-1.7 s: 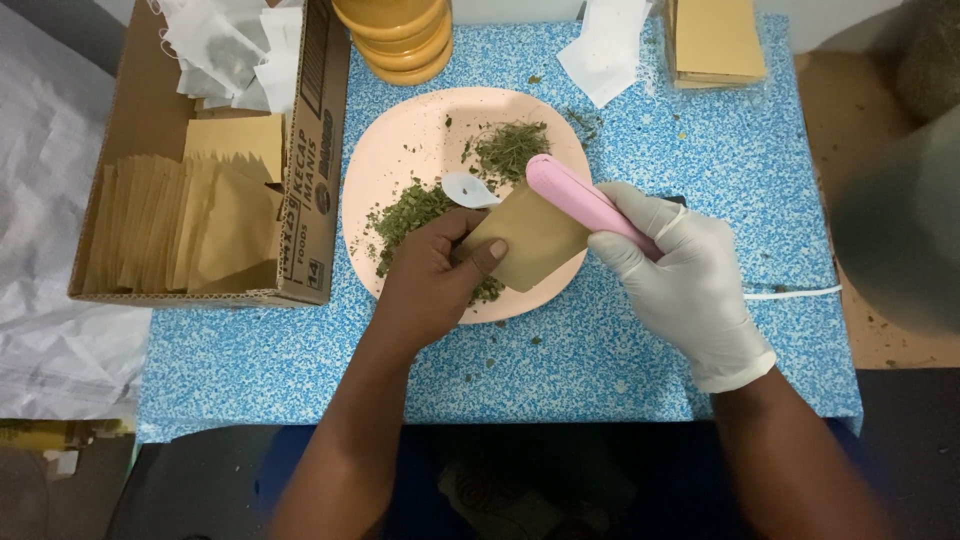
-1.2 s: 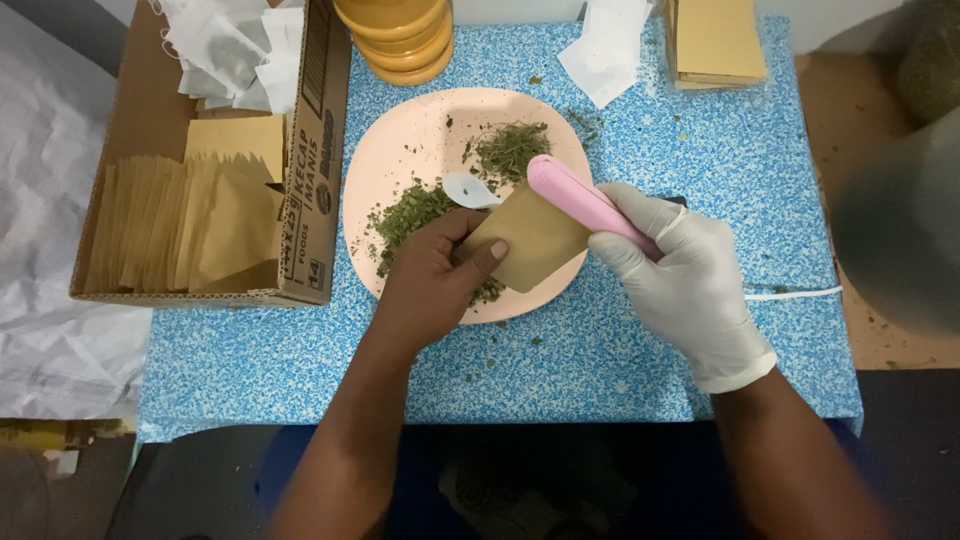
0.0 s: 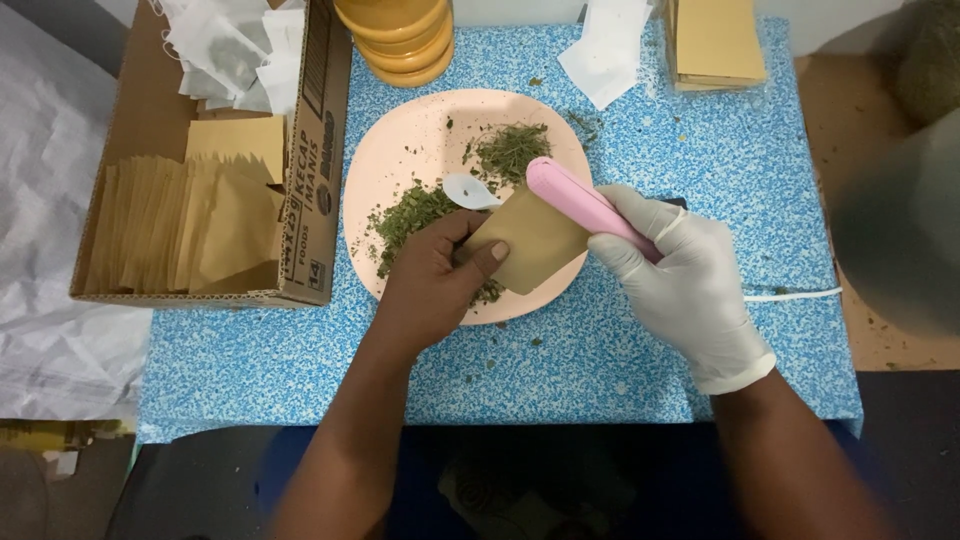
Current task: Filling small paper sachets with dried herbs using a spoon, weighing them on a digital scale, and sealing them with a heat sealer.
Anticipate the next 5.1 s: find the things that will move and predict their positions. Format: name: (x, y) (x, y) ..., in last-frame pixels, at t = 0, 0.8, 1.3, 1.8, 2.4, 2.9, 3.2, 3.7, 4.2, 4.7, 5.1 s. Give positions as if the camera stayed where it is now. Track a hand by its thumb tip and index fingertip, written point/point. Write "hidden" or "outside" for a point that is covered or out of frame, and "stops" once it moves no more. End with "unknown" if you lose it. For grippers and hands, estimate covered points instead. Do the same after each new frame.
pink heat sealer: (602, 213) (601, 213) (602, 212) (603, 213) (602, 213) (602, 213) (602, 213) (589, 227) (571, 243) (744, 156) (745, 173)
brown paper sachet: (533, 237) (533, 237) (532, 236) (532, 237) (533, 237) (533, 237) (532, 237) (523, 250) (511, 264) (504, 251) (484, 237)
left hand: (500, 246)/(509, 226) (499, 246)/(508, 227) (500, 247)/(511, 222) (501, 246)/(510, 225) (500, 247)/(509, 225) (501, 247)/(510, 225) (501, 246)/(509, 223) (496, 244)/(500, 221) (493, 244)/(504, 225) (481, 231)/(483, 224) (457, 220)/(457, 195)
right hand: (596, 236)/(595, 185) (597, 237)/(593, 186) (597, 235)/(590, 186) (597, 236)/(593, 186) (596, 236)/(590, 190) (595, 235)/(591, 188) (596, 235)/(590, 186) (581, 249)/(578, 198) (567, 263)/(562, 212) (731, 167)/(748, 123) (720, 177)/(751, 171)

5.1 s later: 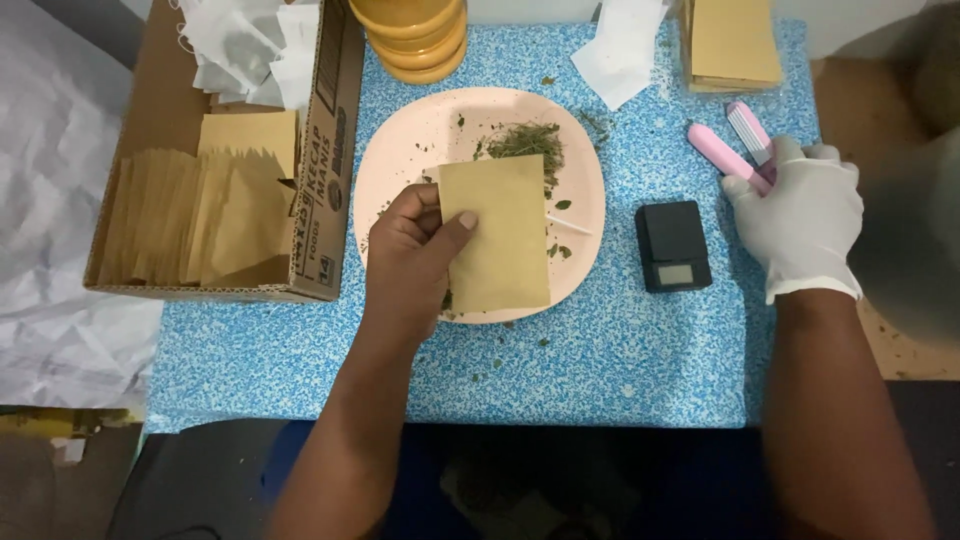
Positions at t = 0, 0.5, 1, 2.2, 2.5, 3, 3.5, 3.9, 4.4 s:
brown paper sachet: (495, 234) (505, 214) (506, 259) (87, 184) (170, 189) (221, 208) (224, 207) (216, 207) (216, 207)
left hand: (468, 217)/(468, 192) (482, 210)/(469, 179) (463, 216)/(462, 193) (122, 204)/(102, 189) (157, 220)/(150, 205) (182, 266)/(191, 267) (206, 255)/(197, 248) (210, 255)/(197, 243) (209, 241)/(209, 230)
right hand: (733, 179)/(764, 174) (572, 256)/(566, 185) (548, 278)/(545, 228) (320, 132)/(269, 79) (257, 121)/(208, 89) (289, 148)/(280, 145) (291, 160)/(268, 142) (288, 116)/(294, 125) (264, 137)/(253, 132)

